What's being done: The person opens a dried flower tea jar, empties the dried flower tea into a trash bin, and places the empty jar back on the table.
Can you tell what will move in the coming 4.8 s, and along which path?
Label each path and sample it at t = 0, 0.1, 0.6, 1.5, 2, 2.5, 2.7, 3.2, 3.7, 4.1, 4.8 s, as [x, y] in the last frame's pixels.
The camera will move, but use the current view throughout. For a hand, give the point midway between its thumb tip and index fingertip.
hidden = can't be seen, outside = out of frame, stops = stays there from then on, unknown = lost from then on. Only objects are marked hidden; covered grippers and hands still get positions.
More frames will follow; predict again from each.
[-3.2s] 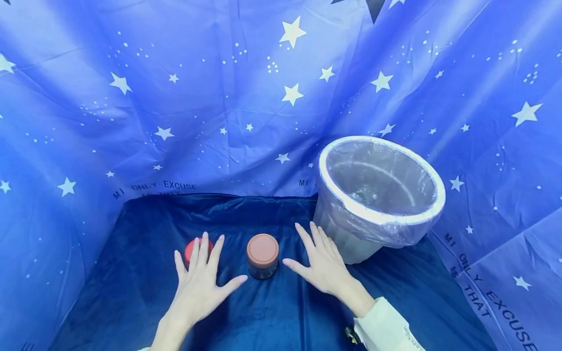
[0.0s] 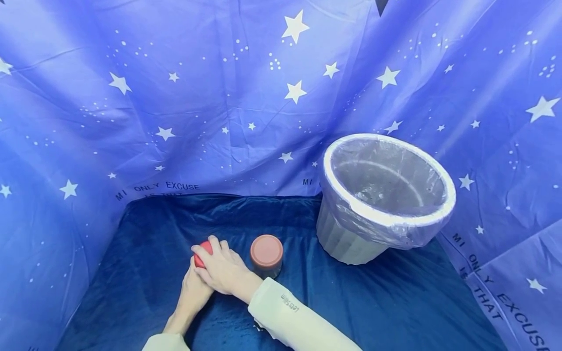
clear jar of dried flower tea: hidden hidden hidden [250, 290] [269, 293] [298, 293] [303, 285] [301, 282] stops
red jar lid: [205, 253] [207, 255] [213, 259] [257, 270] [275, 271] [302, 269] [308, 261] [308, 259] [309, 264] stops
left hand: [215, 265] [216, 266] [223, 273] [265, 288] [283, 290] [308, 292] [314, 285] [312, 281] stops
right hand: [200, 259] [201, 260] [209, 263] [250, 269] [270, 270] [296, 268] [304, 261] [307, 258] [312, 264] [314, 263] [317, 264]

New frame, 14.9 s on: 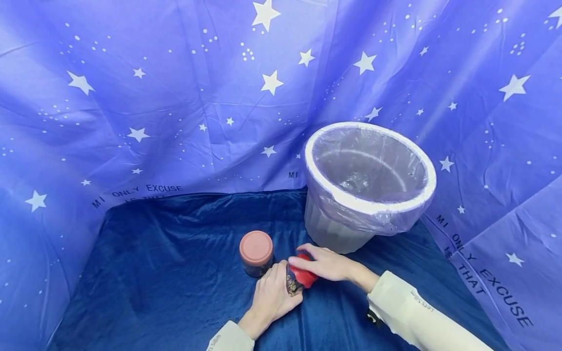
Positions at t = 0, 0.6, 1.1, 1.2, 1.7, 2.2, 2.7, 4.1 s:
red jar lid: [304, 270] [303, 271] [305, 271] [304, 271] [303, 271] [307, 265] [321, 266] [379, 268]
right hand: [302, 259] [306, 265] [303, 268] [303, 268] [302, 271] [307, 266] [321, 266] [380, 269]

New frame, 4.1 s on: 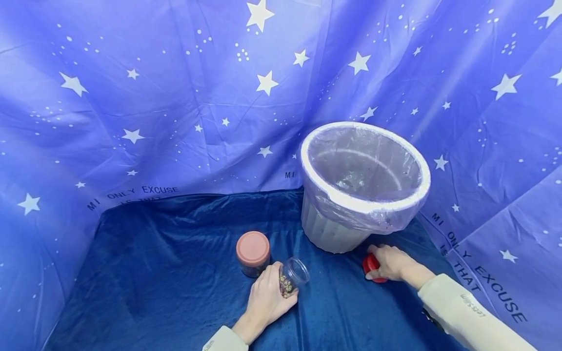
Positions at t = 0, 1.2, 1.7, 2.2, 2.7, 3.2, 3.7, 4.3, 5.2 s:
right hand: [376, 268] [388, 252] unknown

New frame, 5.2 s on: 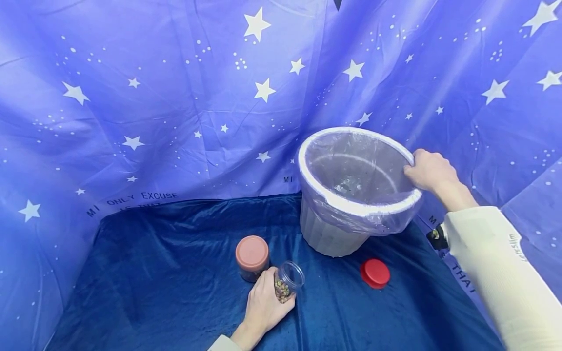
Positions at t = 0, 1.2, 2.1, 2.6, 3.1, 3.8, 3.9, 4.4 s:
clear jar of dried flower tea: [285, 283] [290, 290] [285, 267] [277, 223] [279, 201] [287, 167] [289, 165] [301, 160]
left hand: [294, 284] [298, 291] [293, 268] [286, 224] [286, 203] [294, 169] [296, 167] [303, 157]

